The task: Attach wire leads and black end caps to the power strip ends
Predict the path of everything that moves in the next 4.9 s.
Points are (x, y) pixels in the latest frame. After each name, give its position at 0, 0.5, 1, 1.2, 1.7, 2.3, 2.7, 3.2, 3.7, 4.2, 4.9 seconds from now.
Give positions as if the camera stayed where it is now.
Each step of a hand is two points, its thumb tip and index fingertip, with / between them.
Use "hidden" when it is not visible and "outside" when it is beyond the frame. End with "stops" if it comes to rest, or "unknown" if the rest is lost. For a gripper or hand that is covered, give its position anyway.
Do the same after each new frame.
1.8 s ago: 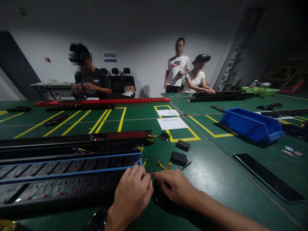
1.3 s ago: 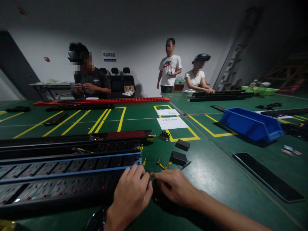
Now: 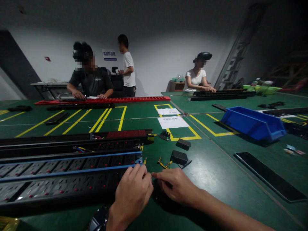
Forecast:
left hand: (146, 179)/(149, 184) (147, 178)/(148, 184) (164, 198)/(158, 197) (166, 212)/(159, 204) (160, 197)/(157, 199) (144, 169)/(144, 173) (139, 172)/(141, 176) (138, 175)/(143, 175) (146, 176)/(146, 176) (148, 181)/(146, 178) (147, 180)/(146, 177)
right hand: (160, 180)/(151, 181) (161, 180)/(151, 181) (160, 181)/(150, 177) (160, 181)/(150, 177) (161, 180)/(150, 177) (160, 179)/(150, 178) (160, 178)/(150, 176) stops

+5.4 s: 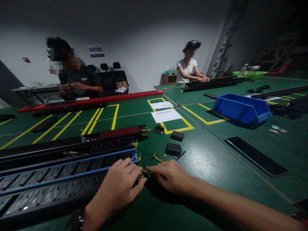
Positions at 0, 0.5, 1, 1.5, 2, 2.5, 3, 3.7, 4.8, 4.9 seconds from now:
black plastic end cap: (180, 155) (180, 155) (180, 155) (180, 155) (180, 155) (180, 155) (180, 155) (185, 146) (152, 176) (151, 176)
right hand: (157, 173)/(145, 170) (157, 174)/(145, 170) (157, 175)/(145, 171) (156, 173)/(145, 170) (176, 140)/(173, 141) (177, 141)/(182, 146) (184, 157)/(183, 153) (176, 153)/(180, 153) (158, 178)/(158, 177) (157, 177)/(157, 177)

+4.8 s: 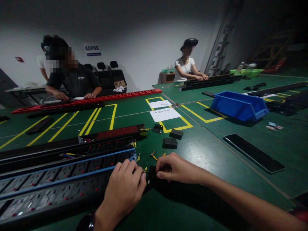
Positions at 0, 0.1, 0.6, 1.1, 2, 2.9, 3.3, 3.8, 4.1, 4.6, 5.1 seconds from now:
left hand: (141, 172)/(141, 178) (142, 173)/(141, 179) (145, 175)/(141, 177) (148, 181)/(141, 177) (141, 178)/(142, 180) stops
right hand: (157, 178)/(158, 176) (156, 177)/(157, 176) (157, 178)/(158, 177) (153, 181)/(153, 176) (157, 195)/(150, 188) (158, 178)/(151, 177) (158, 178)/(152, 178) (159, 183)/(153, 183) (158, 183)/(153, 183) (154, 181)/(154, 182) (157, 179)/(156, 181)

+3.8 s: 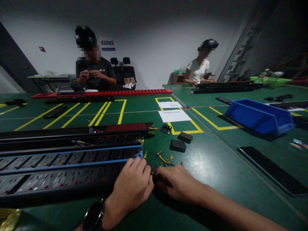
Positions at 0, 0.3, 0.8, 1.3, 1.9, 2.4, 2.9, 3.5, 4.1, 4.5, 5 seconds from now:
short yellow-green wire lead: (169, 160) (169, 160) (169, 160) (169, 160) (169, 160) (169, 160) (169, 160) (169, 160) (169, 160) (176, 163) (174, 148)
left hand: (148, 175)/(148, 178) (148, 174)/(148, 178) (148, 173)/(149, 178) (148, 175)/(149, 178) (148, 175)/(148, 178) (149, 173)/(148, 177) (148, 173)/(148, 176) (148, 172)/(147, 176) (149, 173)/(147, 174) (150, 171)/(147, 178) (149, 172)/(146, 186)
right hand: (163, 183)/(157, 182) (163, 183)/(157, 182) (158, 180)/(158, 181) (162, 178)/(161, 180) (162, 178)/(161, 180) (163, 178)/(161, 180) (163, 177)/(160, 179) (164, 168)/(160, 168) (178, 153)/(172, 152) (181, 166)/(180, 166) (179, 149)/(175, 149)

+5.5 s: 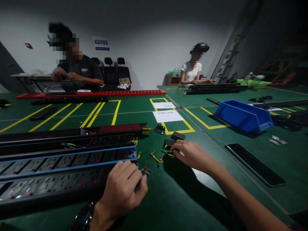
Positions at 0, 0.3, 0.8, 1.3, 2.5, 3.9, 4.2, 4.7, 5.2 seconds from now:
short yellow-green wire lead: (167, 150) (168, 149) (167, 161) (150, 201) (144, 177) (140, 152) stops
left hand: (143, 172)/(140, 187) (143, 172)/(140, 187) (143, 175)/(140, 189) (156, 201)/(157, 200) (140, 170)/(138, 168) (133, 150)/(134, 152) (131, 151)/(133, 152) (136, 152)/(139, 153) (133, 152)/(138, 154)
right hand: (176, 152)/(171, 154) (175, 156)/(173, 157) (177, 153)/(176, 155) (160, 197)/(161, 182) (157, 172)/(160, 170) (157, 177)/(154, 172) (157, 177)/(154, 173) stops

